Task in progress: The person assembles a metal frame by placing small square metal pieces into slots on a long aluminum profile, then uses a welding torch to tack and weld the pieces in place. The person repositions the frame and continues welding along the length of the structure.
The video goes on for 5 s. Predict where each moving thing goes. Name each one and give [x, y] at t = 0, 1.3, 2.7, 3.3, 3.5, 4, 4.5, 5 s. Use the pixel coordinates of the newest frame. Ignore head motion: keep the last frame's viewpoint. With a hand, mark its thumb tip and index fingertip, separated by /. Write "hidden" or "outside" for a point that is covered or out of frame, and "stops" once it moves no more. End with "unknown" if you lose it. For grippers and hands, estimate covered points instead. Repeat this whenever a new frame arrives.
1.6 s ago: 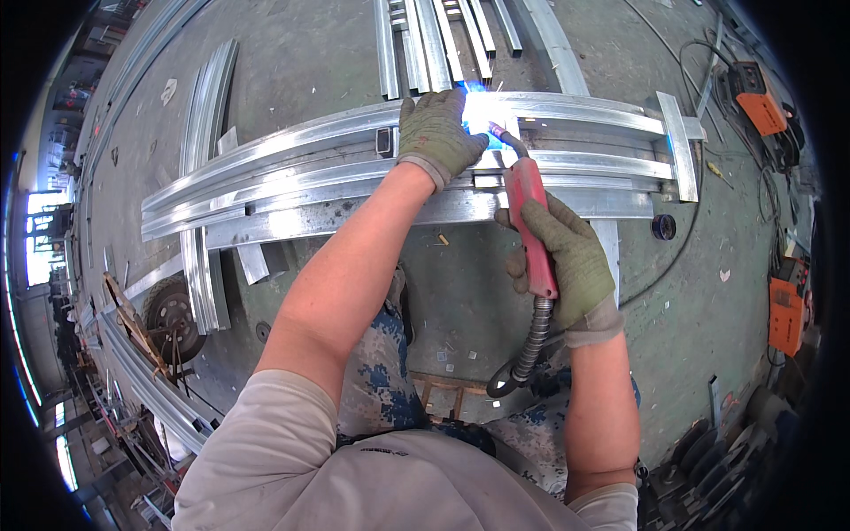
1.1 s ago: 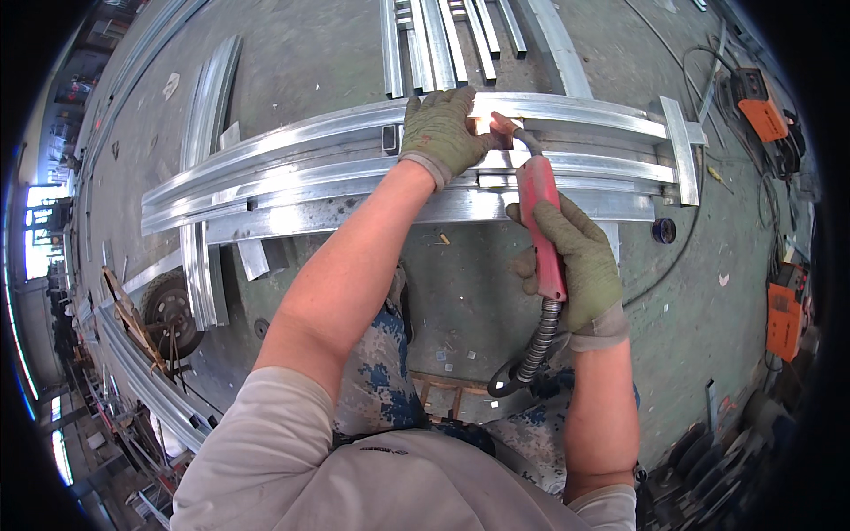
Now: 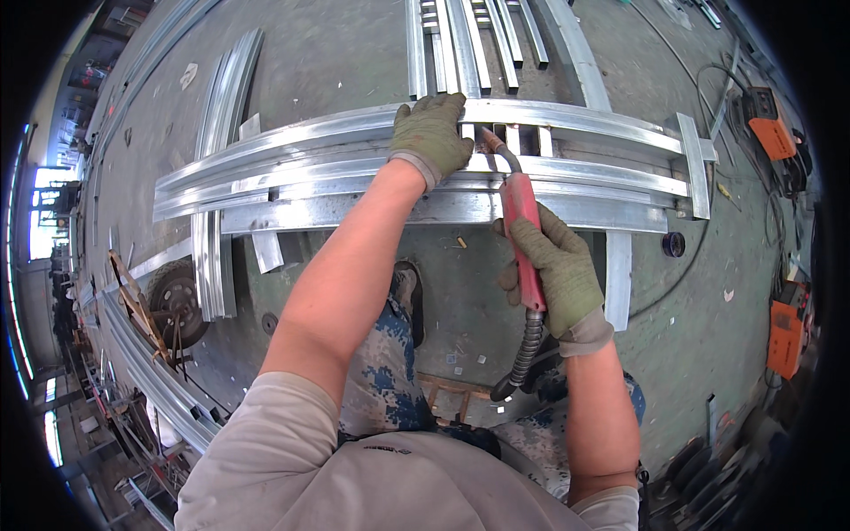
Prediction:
red-handled welding torch: [522, 226] [520, 217] [519, 217] [494, 227] [493, 228] [495, 217] stops
left hand: [466, 143]/[457, 99] [467, 138]/[457, 101] [464, 143]/[455, 99] [434, 143]/[419, 96] [441, 141]/[425, 99] stops
right hand: [519, 219]/[512, 211] [516, 208]/[509, 201] [515, 209]/[511, 200] [486, 220]/[483, 213] [486, 219]/[483, 213] [487, 212]/[485, 199] stops

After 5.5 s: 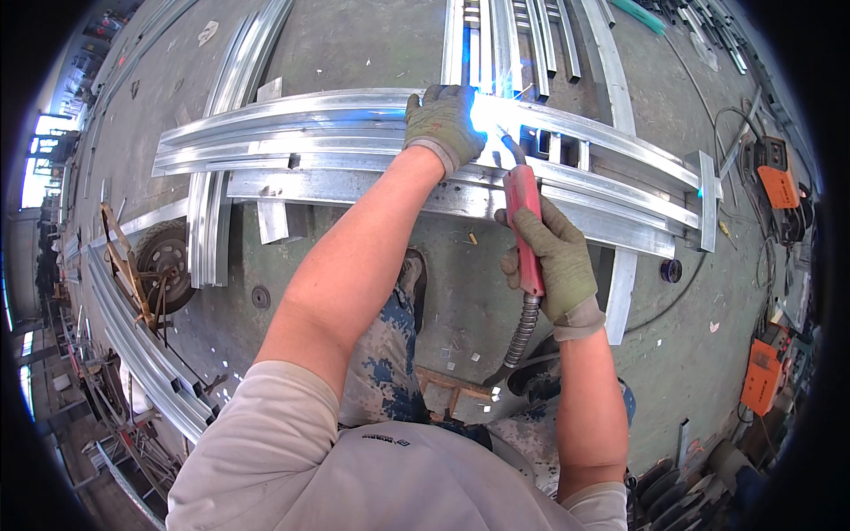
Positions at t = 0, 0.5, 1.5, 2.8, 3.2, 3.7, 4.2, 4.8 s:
red-handled welding torch: [525, 215] [544, 221] [769, 308] [685, 214] [729, 240] [788, 174] [623, 133] [592, 125]
small wooden folding stool: [442, 392] [442, 392] [460, 402] [473, 375] [465, 373] stops
left hand: [481, 134]/[467, 91] [477, 125]/[461, 88] [474, 399]/[466, 389] [482, 365]/[475, 350] [482, 224]/[475, 191] [432, 92]/[419, 76] [430, 113]/[417, 98] [432, 120]/[420, 103]
right hand: [522, 209]/[515, 198] [544, 214]/[535, 201] [762, 303]/[765, 276] [679, 215]/[667, 191] [729, 237]/[719, 215] [793, 173]/[767, 143] [624, 154]/[615, 149] [594, 142]/[592, 143]

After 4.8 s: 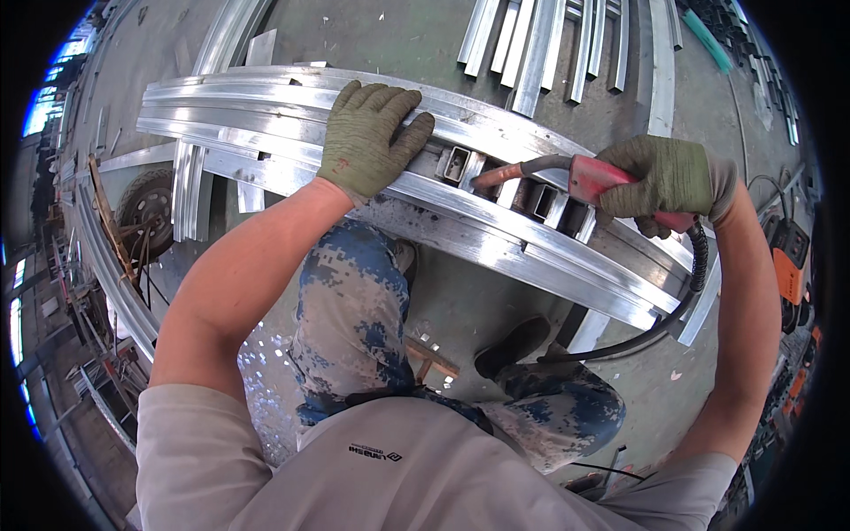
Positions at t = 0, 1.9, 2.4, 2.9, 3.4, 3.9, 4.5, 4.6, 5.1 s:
red-handled welding torch: [608, 183] [627, 200] [626, 204] [627, 199] [627, 205] [661, 229] stops
left hand: [423, 121]/[413, 96] [419, 124]/[408, 99] [416, 126]/[407, 99] [416, 123]/[407, 100] [413, 122]/[408, 98] [414, 121]/[407, 98] [412, 123]/[405, 101] stops
right hand: [603, 212]/[602, 198] [625, 234]/[625, 211] [627, 242]/[628, 208] [627, 236]/[630, 217] [628, 236]/[627, 221] [662, 260]/[659, 241] [657, 266]/[655, 246] [659, 266]/[655, 250] [655, 264]/[651, 241]

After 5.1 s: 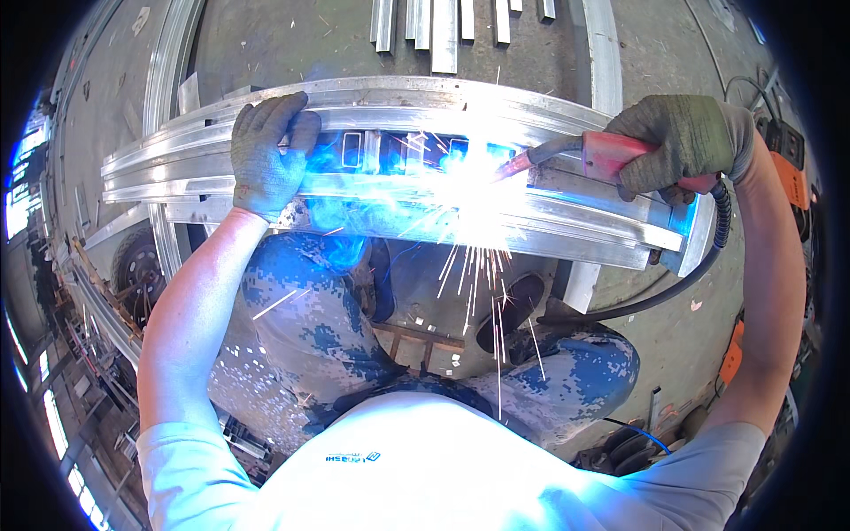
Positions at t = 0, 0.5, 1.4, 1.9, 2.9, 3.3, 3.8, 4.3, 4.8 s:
red-handled welding torch: [616, 157] [645, 161] [654, 175] [654, 176] [724, 188] [736, 260] hidden [690, 381] [590, 253]
left hand: [310, 119]/[303, 101] [310, 119]/[303, 100] [311, 120]/[303, 101] [313, 117]/[304, 100] [330, 101]/[321, 86] [329, 82]/[317, 68] [390, 113]/[378, 84] [360, 109]/[348, 88] [336, 122]/[329, 107]
right hand: [623, 195]/[615, 167] [649, 197]/[644, 174] [657, 207]/[651, 190] [654, 207]/[656, 192] [712, 185]/[689, 148] [731, 244]/[722, 208] unknown

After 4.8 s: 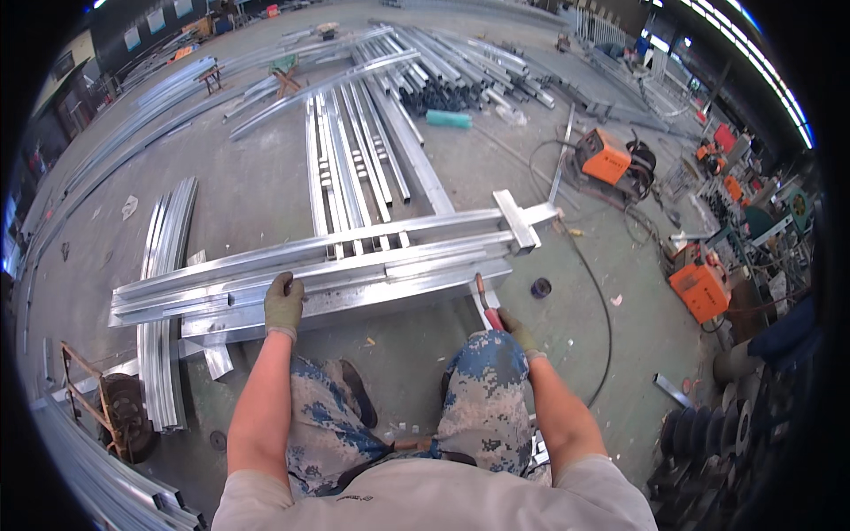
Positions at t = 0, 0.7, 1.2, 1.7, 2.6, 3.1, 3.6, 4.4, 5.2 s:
red-handled welding torch: [493, 319] [461, 341] [455, 339] [461, 354] stops
ladder-like metal frame: [305, 260] [305, 260] [305, 260] [305, 260] [305, 260] [278, 275] [301, 258] [306, 253] [304, 240]
left hand: [297, 280]/[291, 275] [300, 282]/[294, 279] [309, 278]/[303, 273] [301, 275]/[295, 269] [267, 268]/[263, 275] [293, 275]/[286, 284] [283, 275]/[290, 288] [285, 271]/[286, 283] [240, 263]/[254, 257]
right hand: [487, 332]/[498, 306] [480, 362]/[480, 362] [495, 343]/[496, 338] [458, 280]/[453, 277] [445, 290]/[444, 286] [397, 279]/[400, 267] [288, 262]/[289, 236] [278, 269]/[279, 255] [253, 253]/[252, 241]

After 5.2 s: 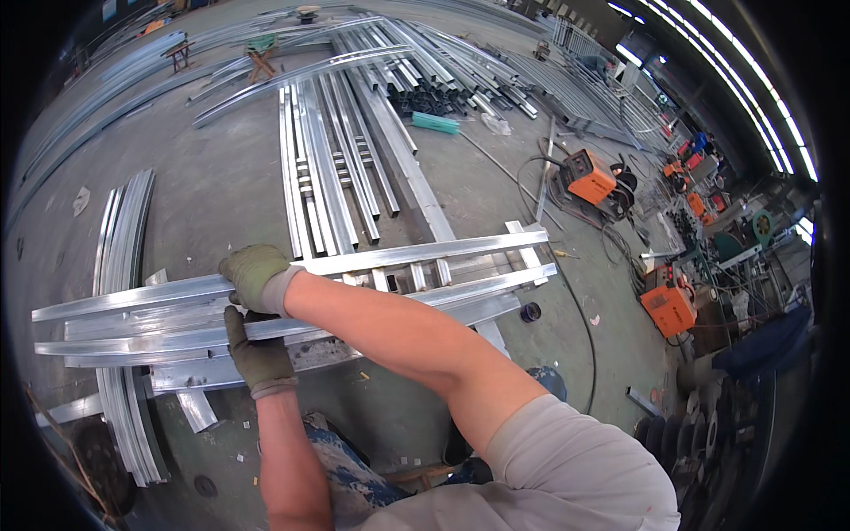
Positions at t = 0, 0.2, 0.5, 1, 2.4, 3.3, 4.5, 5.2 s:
ladder-like metal frame: [312, 289] [330, 296] [313, 300] [298, 308] [303, 314] [282, 319] [266, 335] [292, 326]
left hand: [226, 310]/[241, 301] [214, 312]/[229, 319] [217, 304]/[234, 317] [243, 288]/[248, 287] [277, 304]/[248, 302] [283, 466]/[275, 465] [312, 473]/[314, 478] [199, 463]/[200, 458]
right hand: [240, 297]/[237, 279] [270, 295]/[275, 266] [458, 312]/[456, 281] [452, 371]/[448, 353] [427, 407]/[428, 381] [456, 433]/[458, 412] [457, 461]/[457, 439] [415, 465]/[419, 434]

